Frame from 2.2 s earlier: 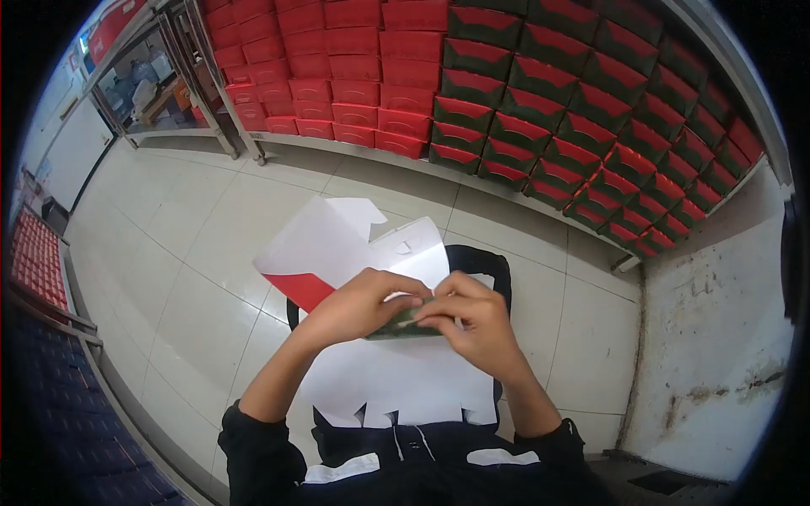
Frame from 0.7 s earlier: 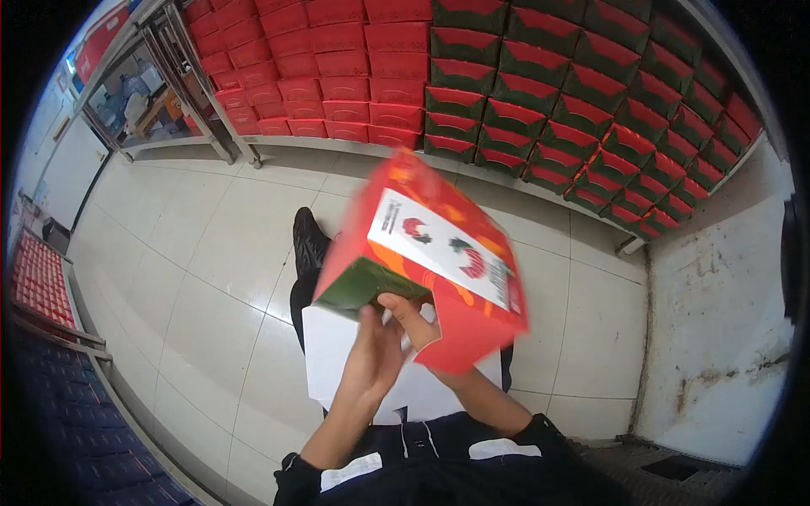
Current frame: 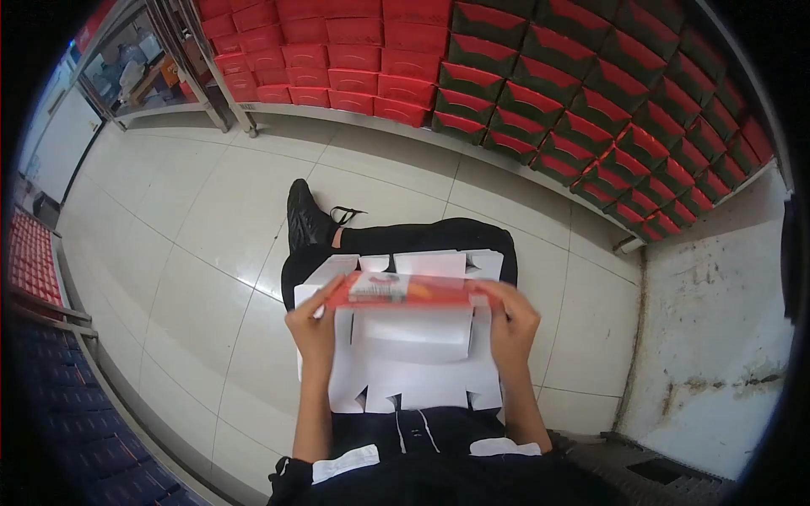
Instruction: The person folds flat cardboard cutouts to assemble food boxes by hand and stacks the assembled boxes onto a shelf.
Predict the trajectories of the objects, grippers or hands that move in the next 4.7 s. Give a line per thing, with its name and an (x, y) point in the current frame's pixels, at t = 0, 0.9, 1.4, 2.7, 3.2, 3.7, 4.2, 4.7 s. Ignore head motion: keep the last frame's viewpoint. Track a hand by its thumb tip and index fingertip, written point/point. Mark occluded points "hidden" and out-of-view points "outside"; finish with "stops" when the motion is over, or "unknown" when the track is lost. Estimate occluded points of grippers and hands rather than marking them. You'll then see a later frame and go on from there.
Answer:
red and green cardboard food box: (411, 310) (413, 337) (414, 333) (423, 331) (438, 305) (440, 299) (441, 307) (435, 295)
left hand: (331, 298)/(335, 274) (362, 383)/(348, 321) (365, 363)/(371, 336) (383, 383)/(398, 352) (419, 352)/(414, 283) (427, 352)/(412, 289) (437, 356)/(438, 302) (435, 359)/(390, 280)
right hand: (483, 309)/(477, 283) (448, 381)/(475, 314) (448, 378)/(441, 345) (461, 367)/(447, 354) (486, 337)/(496, 310) (466, 311)/(479, 290) (467, 286)/(474, 278) (472, 303)/(475, 275)

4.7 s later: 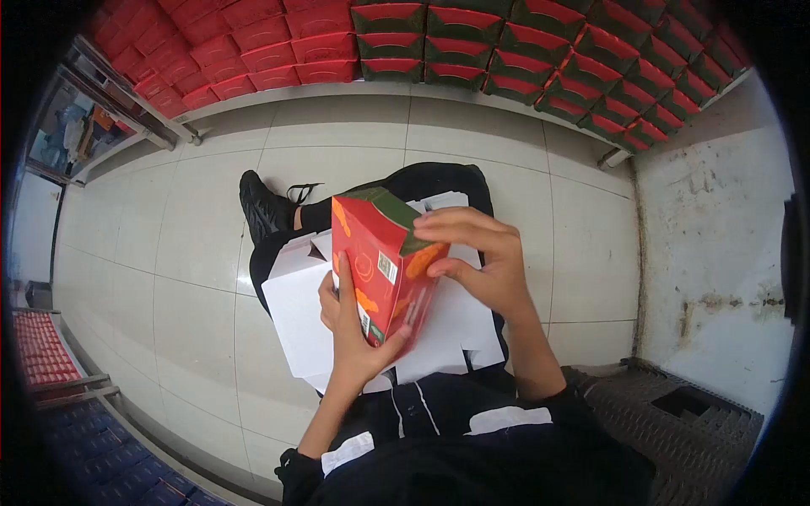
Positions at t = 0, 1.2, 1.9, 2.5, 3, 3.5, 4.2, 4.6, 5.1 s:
red and green cardboard food box: (386, 263) (344, 261) (317, 293) (308, 213) (302, 187) hidden hidden hidden hidden
red and green cardboard food box: (310, 310) (310, 310) (310, 310) (310, 310) (310, 310) (310, 310) (310, 310) (378, 299) (360, 278)
left hand: (411, 330)/(339, 257) (313, 273)/(368, 256) (322, 360)/(340, 273) (369, 263)/(269, 239) (342, 263)/(322, 218) (291, 320)/(333, 207) (314, 309)/(328, 255) (371, 305)/(389, 304) (356, 291)/(354, 273)
right hand: (426, 266)/(419, 233) (396, 347)/(370, 340) (416, 266)/(410, 254) (364, 343)/(390, 233) (416, 268)/(396, 250) unknown

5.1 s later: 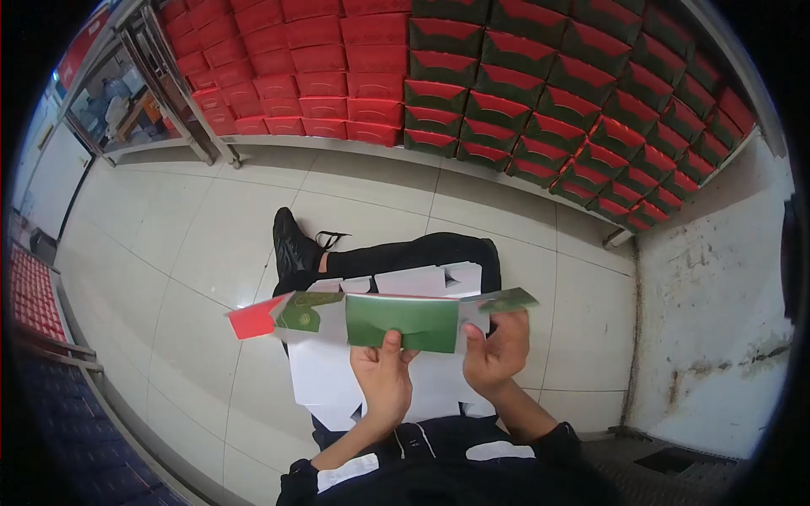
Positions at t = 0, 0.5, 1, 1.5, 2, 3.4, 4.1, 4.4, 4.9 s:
red and green cardboard food box: (395, 319) (315, 301) (310, 272) (372, 320) (377, 258) (348, 276) (366, 254) (334, 264) (322, 265)
left hand: (385, 330)/(383, 317) (350, 325)/(325, 289) (383, 322)/(364, 280) (308, 327)/(311, 296) (351, 352)/(377, 359) (380, 308)/(376, 313) (397, 308)/(384, 281) (339, 314)/(329, 279) (313, 323)/(296, 292)
right hand: (475, 330)/(505, 308) (446, 325)/(427, 323) (405, 319)/(400, 303) (444, 286)/(449, 261) (470, 301)/(463, 287) (425, 305)/(420, 292) (412, 349)/(427, 329) (404, 339)/(399, 273) (416, 288)/(410, 257)

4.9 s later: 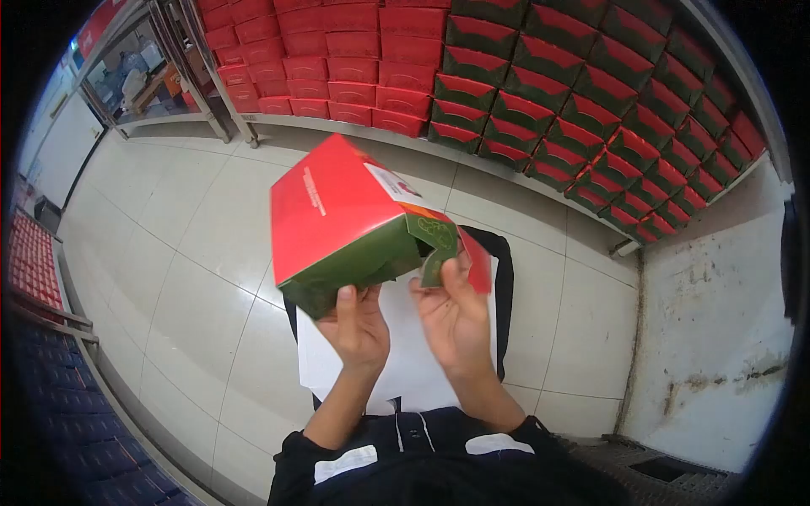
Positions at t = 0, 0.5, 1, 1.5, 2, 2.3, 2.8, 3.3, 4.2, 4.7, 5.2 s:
red and green cardboard food box: (371, 228) (360, 237) (470, 239) (415, 305) (422, 323) (419, 316) (421, 334) (422, 324) (422, 325) (421, 331) (445, 311)
left hand: (342, 295)/(326, 262) (340, 299)/(315, 273) (400, 319)/(376, 293) (346, 271)/(347, 263) (388, 332)/(350, 301) (365, 322)/(333, 300) (378, 384)/(360, 324) (376, 362)/(381, 330) (391, 362)/(421, 301) (405, 384)/(425, 325) (421, 373)/(416, 299)
right hand: (451, 265)/(445, 236) (408, 294)/(426, 265) (413, 292)/(419, 250) (513, 296)/(521, 274) (478, 335)/(479, 311) (483, 330)/(482, 300) (459, 373)/(475, 323) (457, 364)/(450, 341) (432, 364)/(415, 336) (462, 373)/(445, 356) (469, 321)/(483, 294)

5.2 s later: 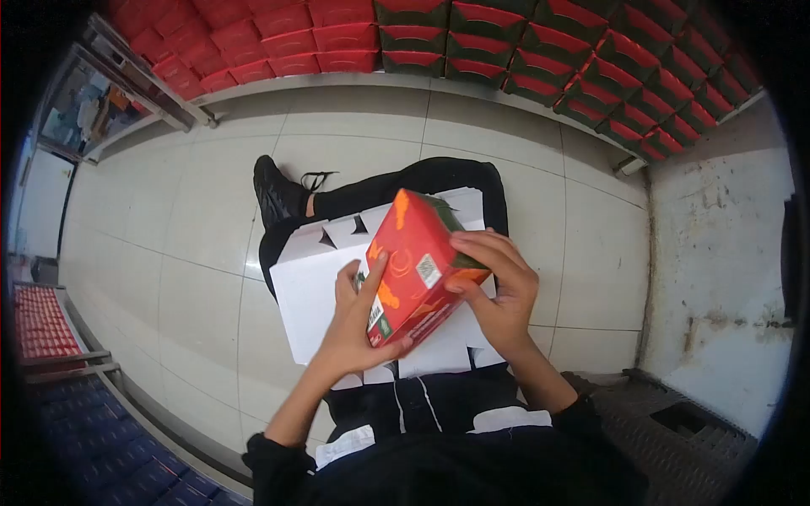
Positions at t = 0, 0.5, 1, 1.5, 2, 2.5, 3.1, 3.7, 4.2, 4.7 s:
red and green cardboard food box: (418, 268) (395, 270) (312, 243) (289, 259) (307, 283) (307, 251) (383, 281) (358, 247) (323, 244) (412, 174)
left hand: (407, 340)/(384, 258) (404, 341)/(346, 255) (297, 283)/(327, 255) (266, 321)/(294, 267) (325, 330)/(356, 269) (296, 342)/(309, 263) (349, 359)/(352, 271) (357, 336)/(323, 230) (329, 320)/(360, 276) (419, 316)/(295, 218)
right hand: (444, 281)/(456, 246) (404, 256)/(398, 235) (374, 343)/(358, 340) (365, 363)/(345, 347) (397, 298)/(400, 267) (426, 213)/(403, 190) (405, 207)/(386, 207) (397, 273)/(401, 245) (351, 333)/(377, 212) (415, 250)/(445, 168)

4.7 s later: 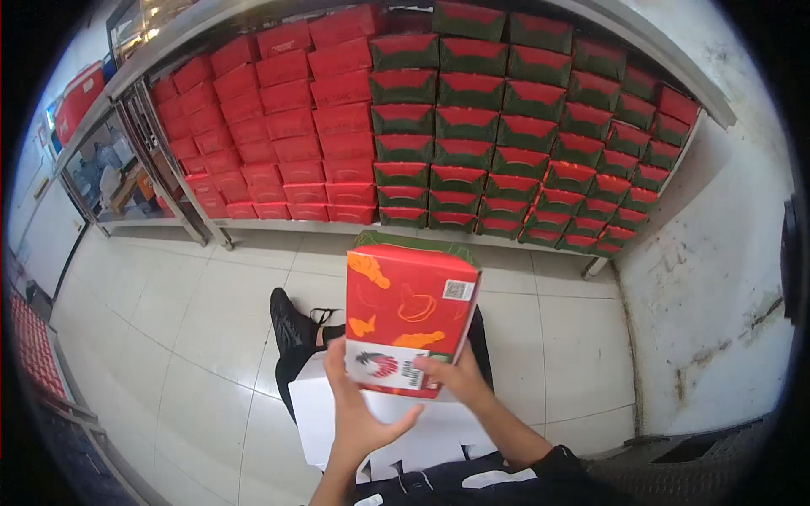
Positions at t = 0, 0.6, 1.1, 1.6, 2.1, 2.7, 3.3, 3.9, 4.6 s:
red and green cardboard food box: (409, 314) (306, 301) (398, 51) (418, 44) (402, 38) (409, 38) (395, 25) (405, 22) (406, 20)
left hand: (418, 407)/(337, 339) (293, 350)/(318, 329) (297, 364)/(315, 343) (318, 369)/(334, 351) (312, 373)/(327, 355) (317, 371)/(333, 355) (325, 363)/(336, 351) (344, 369)/(351, 358) (358, 392)/(359, 384)
right hand: (413, 362)/(430, 307) (356, 329)/(328, 338) (444, 98)/(435, 59) (457, 92)/(437, 43) (431, 75)/(383, 20) (441, 63)/(391, 10) (421, 36)/outside (385, 44)/(383, 6) (416, 377)/(396, 355)

